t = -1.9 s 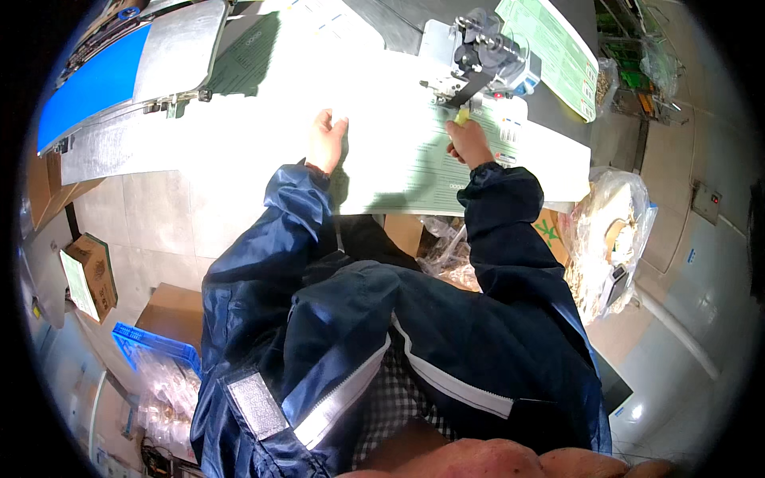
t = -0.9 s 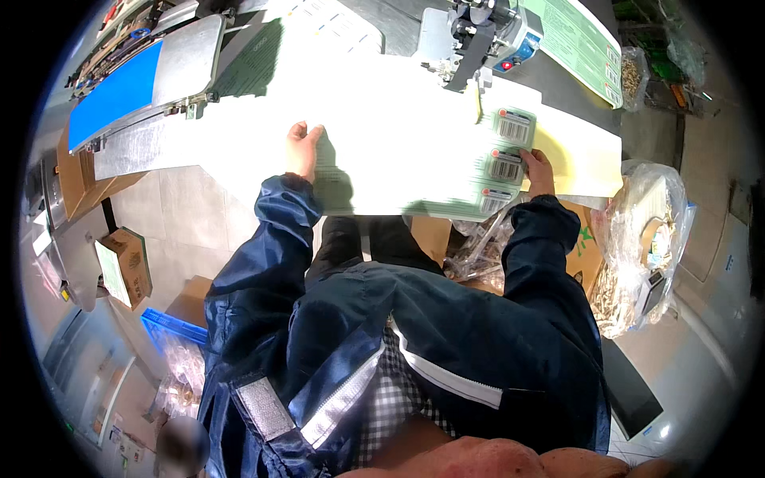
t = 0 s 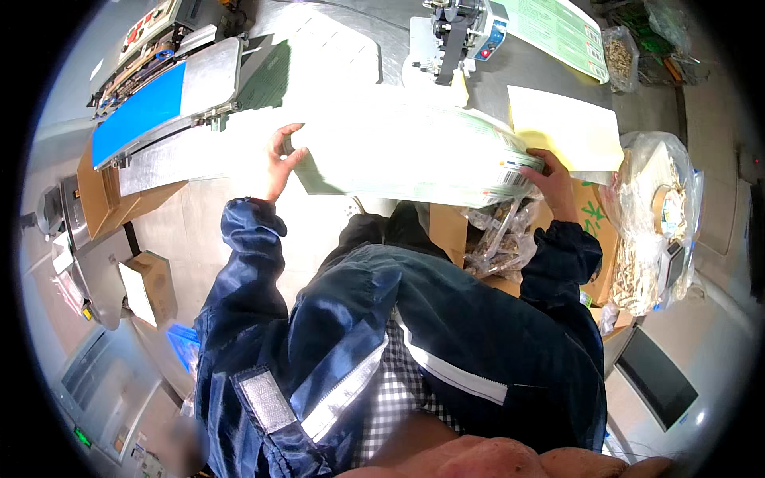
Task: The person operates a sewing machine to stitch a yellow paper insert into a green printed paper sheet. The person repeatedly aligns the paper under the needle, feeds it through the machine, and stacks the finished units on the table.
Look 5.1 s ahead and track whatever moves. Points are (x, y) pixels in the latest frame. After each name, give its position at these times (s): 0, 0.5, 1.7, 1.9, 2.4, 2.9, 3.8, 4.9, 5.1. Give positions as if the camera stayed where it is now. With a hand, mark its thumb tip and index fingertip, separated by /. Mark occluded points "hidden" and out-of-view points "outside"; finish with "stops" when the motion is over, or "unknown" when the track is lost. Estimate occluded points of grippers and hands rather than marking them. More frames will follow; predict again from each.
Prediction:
green printed label sheet with yellow backing: (412, 153) (421, 174) (433, 112) (432, 110) (428, 108) (425, 111) (424, 104) (410, 96) (408, 96)
left hand: (306, 151)/(301, 127) (310, 127)/(307, 127) (357, 103)/(352, 105) (355, 108)/(345, 110) (358, 106)/(357, 111) (369, 108)/(363, 109) (370, 108)/(367, 106) (369, 106)/(368, 110) (369, 106)/(366, 113)
right hand: (523, 173)/(528, 153) (536, 167)/(533, 163) (530, 94)/(536, 97) (534, 92)/(548, 94) (457, 92)/(464, 103) (459, 85)/(463, 96) (459, 96)/(466, 104) (466, 99)/(471, 107) (468, 99)/(473, 108)

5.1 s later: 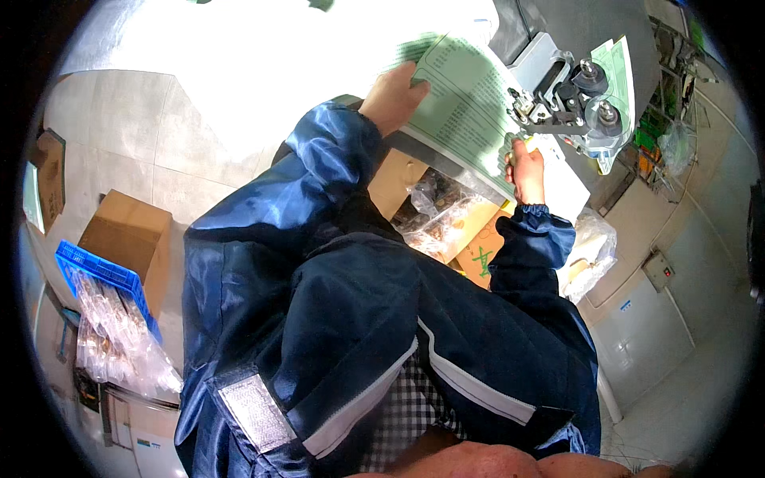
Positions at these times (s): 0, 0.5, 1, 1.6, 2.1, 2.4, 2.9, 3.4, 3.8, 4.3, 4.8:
green printed label sheet with yellow backing: (478, 108) (476, 107) (461, 101) (457, 96) (456, 93) (453, 91) (454, 91) (463, 89) (475, 108) (479, 121) (470, 124)
left hand: (428, 84)/(413, 83) (429, 83)/(417, 77) (438, 90)/(427, 88) (436, 94)/(427, 91) (431, 100)/(426, 94) (430, 99)/(425, 94) (436, 94)/(428, 93) (437, 94)/(429, 92) (427, 95)/(416, 92) (419, 82)/(407, 78) (410, 80)/(392, 71)
right hand: (516, 139)/(512, 148) (519, 141)/(517, 149) (530, 147)/(527, 155) (534, 151)/(532, 159) (532, 150)/(531, 158) (532, 149)/(530, 158) (531, 148)/(528, 158) (524, 145)/(523, 155) (514, 143)/(516, 154) (521, 135)/(515, 142) (557, 152)/(537, 152)

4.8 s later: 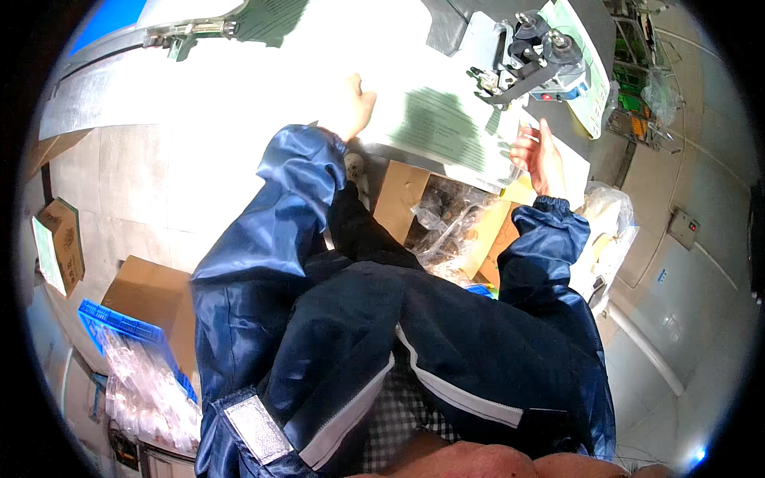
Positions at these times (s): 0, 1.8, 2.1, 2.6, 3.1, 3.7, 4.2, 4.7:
green printed label sheet with yellow backing: (445, 117) (451, 151) (457, 163) (458, 180) (465, 184) (482, 213) (447, 133) (445, 127)
left hand: (377, 89)/(360, 87) (331, 112)/(315, 68) (342, 113)/(338, 72) (340, 149)/(342, 94) (320, 141)/(314, 137) (391, 147)/(385, 147) (397, 64)/(376, 33) (400, 62)/(385, 23)
right hand: (538, 122)/(521, 130) (530, 198)/(533, 184) (533, 208)/(537, 190) (534, 227)/(547, 201) (536, 228)/(540, 222) (555, 229)/(558, 226) (538, 145)/(543, 138) (539, 135)/(548, 135)

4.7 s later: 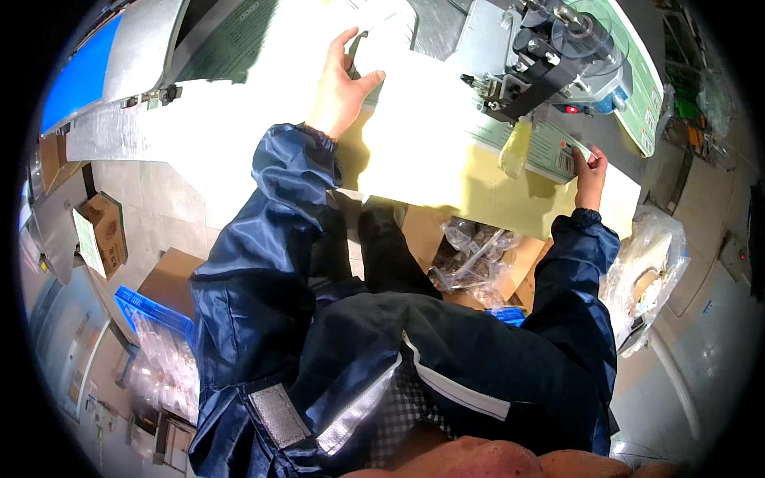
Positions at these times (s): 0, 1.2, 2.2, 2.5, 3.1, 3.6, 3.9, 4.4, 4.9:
green printed label sheet with yellow backing: (454, 146) (449, 135) (441, 127) (439, 126) (435, 127) (453, 130) (452, 135) (442, 156) (480, 230)
left hand: (381, 76)/(357, 32) (382, 70)/(359, 28) (386, 77)/(370, 29) (387, 77)/(372, 29) (390, 78)/(377, 31) (390, 77)/(375, 34) (383, 80)/(370, 39) (356, 104)/(349, 81) (359, 201)/(364, 184)
right hand: (578, 150)/(589, 149) (500, 142)/(505, 157) (504, 147)/(507, 158) (504, 146)/(506, 158) (503, 147)/(507, 159) (500, 142)/(507, 154) (540, 129)/(527, 154) (551, 150)/(552, 132) (567, 245)/(568, 235)

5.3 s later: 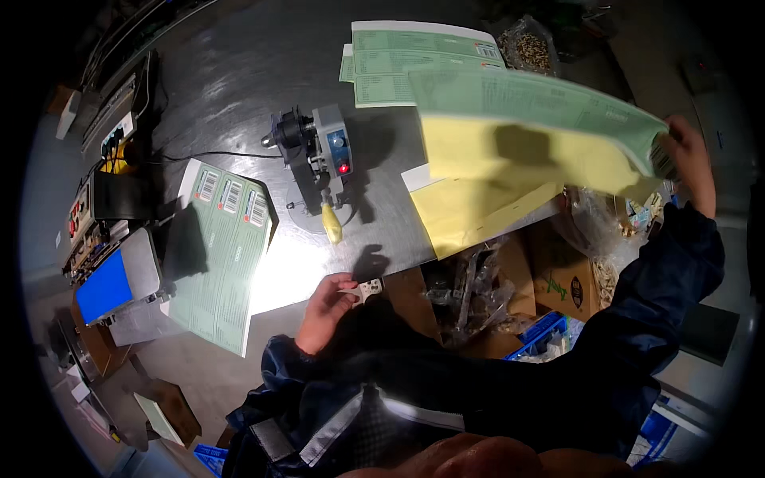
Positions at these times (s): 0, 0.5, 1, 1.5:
green printed label sheet with yellow backing: (538, 129) (437, 29) (391, 60) (391, 60)
green printed label sheet with yellow backing: (216, 251) (216, 251) (216, 251) (234, 276)
left hand: (350, 299)/(347, 276) (300, 309)/(281, 287) (275, 321)/(249, 306) (225, 348)/(224, 352)
right hand: (664, 133)/(663, 121) (498, 85)/(495, 81) (440, 197)/(441, 201) (285, 244)/(282, 214)

